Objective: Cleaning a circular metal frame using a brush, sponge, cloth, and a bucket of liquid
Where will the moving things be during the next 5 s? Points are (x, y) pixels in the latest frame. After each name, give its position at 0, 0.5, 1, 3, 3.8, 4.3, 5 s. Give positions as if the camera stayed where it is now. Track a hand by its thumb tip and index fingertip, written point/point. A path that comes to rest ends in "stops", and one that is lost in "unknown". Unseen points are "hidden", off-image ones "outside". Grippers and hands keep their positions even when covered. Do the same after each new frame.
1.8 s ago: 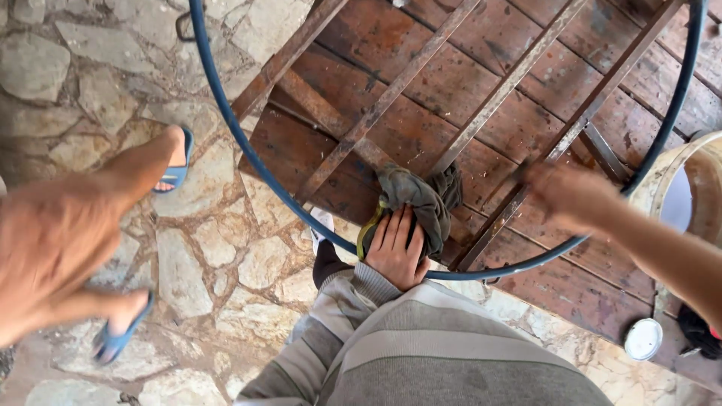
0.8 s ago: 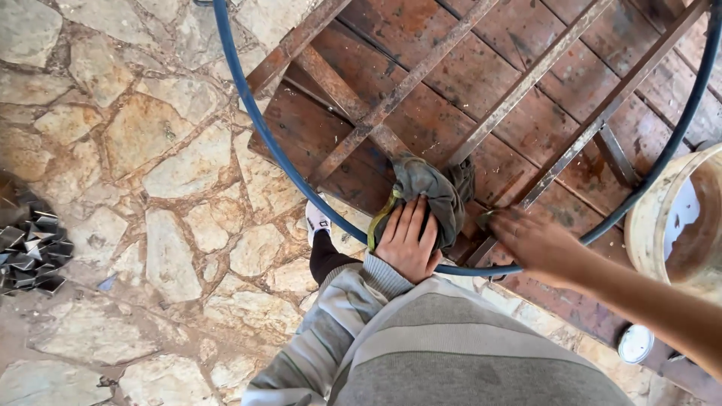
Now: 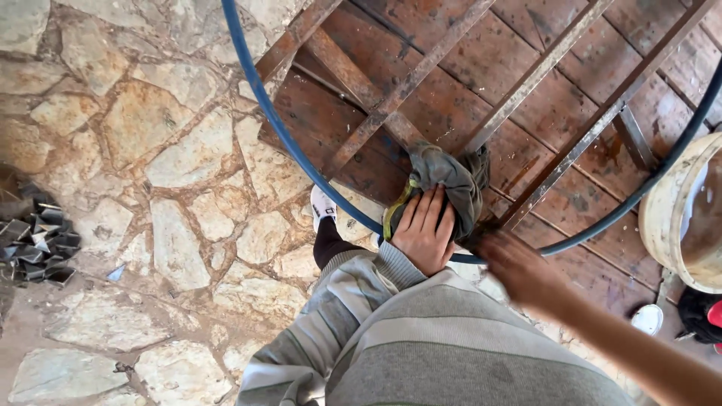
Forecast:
dark sanding sponge: (481, 235) (524, 206) (511, 199) (701, 215) (523, 193) (486, 229) (544, 180)
right hand: (488, 265)/(479, 256) (502, 246)/(495, 230) (524, 231)/(513, 207) (680, 238)/(684, 210) (511, 235)/(505, 224) (510, 247)/(502, 231) (512, 233)/(521, 220)

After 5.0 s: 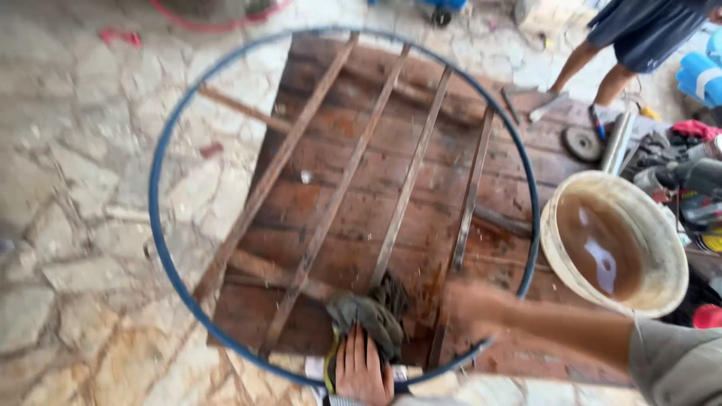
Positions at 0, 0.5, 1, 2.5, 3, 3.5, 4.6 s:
dark sanding sponge: (449, 281) (461, 242) (444, 301) (466, 238) (461, 251) (457, 265) (328, 188)
crumpled olive-gray cloth: (370, 321) (367, 313) (364, 319) hidden hidden (313, 271) (328, 308)
left hand: (392, 360)/(369, 329) (376, 335)/(364, 324) (374, 340)/(361, 329) unknown
right hand: (453, 336)/(457, 320) (478, 267)/(458, 261) (462, 321)/(446, 313) (473, 260)/(453, 238) (459, 302)/(446, 295) (476, 265)/(455, 253) (350, 316)/(345, 303)

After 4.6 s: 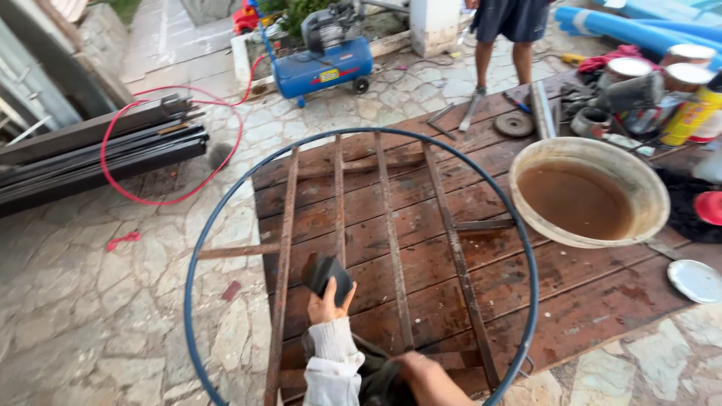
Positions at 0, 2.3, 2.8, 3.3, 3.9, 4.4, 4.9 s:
dark sanding sponge: (326, 276) (553, 200) (562, 224) (571, 197) (455, 272) (449, 248) (454, 256)
crumpled olive-gray cloth: (378, 378) (566, 298) stops
left hand: (331, 280)/(323, 274) (548, 214)/(542, 215) (565, 235)/(561, 236) (563, 198)/(571, 196) (462, 284)/(448, 272) (459, 255)/(442, 242) (469, 271)/(450, 259)
right hand: (395, 375)/(386, 366) outside/(694, 381) (689, 349)/(715, 319) (671, 333)/(680, 293) (609, 333)/(602, 292) (572, 322)/(578, 289) (538, 280)/(556, 261)

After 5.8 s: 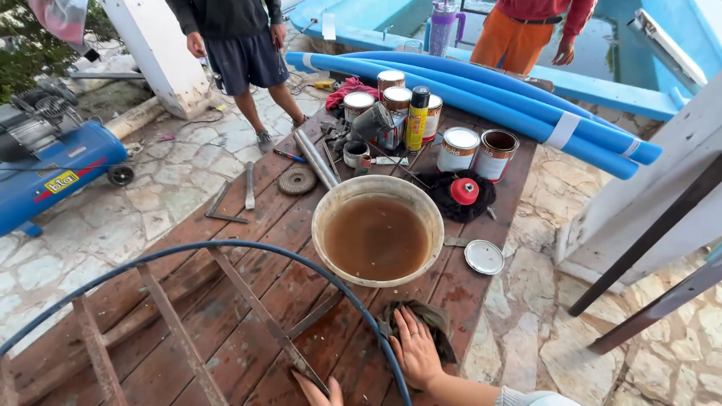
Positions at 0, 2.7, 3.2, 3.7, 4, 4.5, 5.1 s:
dark sanding sponge: (308, 378) (305, 377) (298, 368) (274, 352) (287, 359) (277, 338) (288, 355)
crumpled olive-gray cloth: (420, 330) hidden hidden (394, 326) (402, 324) (413, 327) (409, 325)
left hand: (330, 371)/(294, 373) (327, 385)/(296, 379) (312, 370)/(283, 366) (287, 352)/(262, 351) (299, 358)/(275, 354) (288, 340)/(267, 341) (297, 353)/(274, 349)

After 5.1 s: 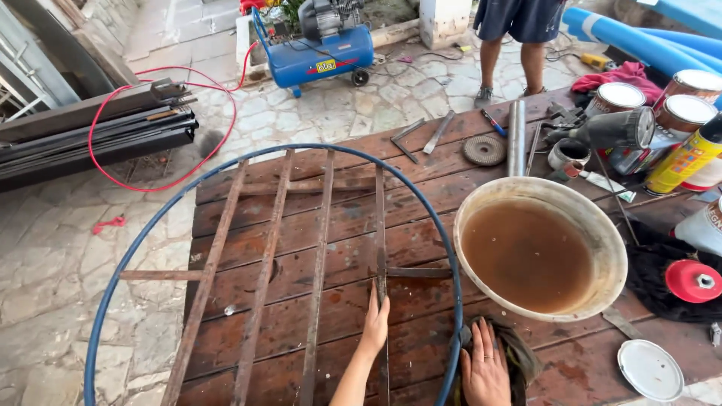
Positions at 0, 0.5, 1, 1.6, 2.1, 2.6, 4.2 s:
dark sanding sponge: (380, 288) (378, 268) (383, 266) (349, 255) (322, 247) (227, 315) (348, 301)
left hand: (387, 292)/(375, 275) (387, 278)/(373, 261) (391, 275)/(378, 257) (379, 281)/(389, 266) (319, 260)/(301, 237) (224, 321)/(192, 286) (335, 311)/(331, 276)
right hand: (462, 352)/(477, 324) (463, 354)/(475, 325) (470, 354)/(481, 325) (454, 356)/(472, 332) (667, 397)/(677, 340) outside (495, 329)/(477, 290)

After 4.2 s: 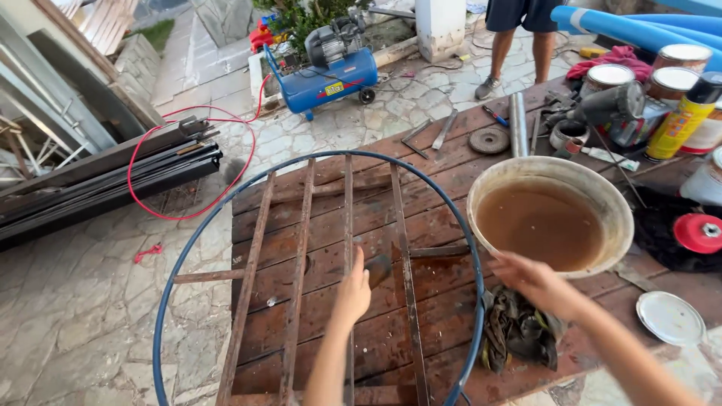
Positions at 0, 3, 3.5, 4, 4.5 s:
dark sanding sponge: (378, 270) (511, 222) (480, 217) (382, 260) (355, 294)
left hand: (368, 278)/(361, 249) (533, 215)/(513, 212) (465, 196)/(470, 199) (372, 255)/(376, 245) (341, 294)/(349, 289)

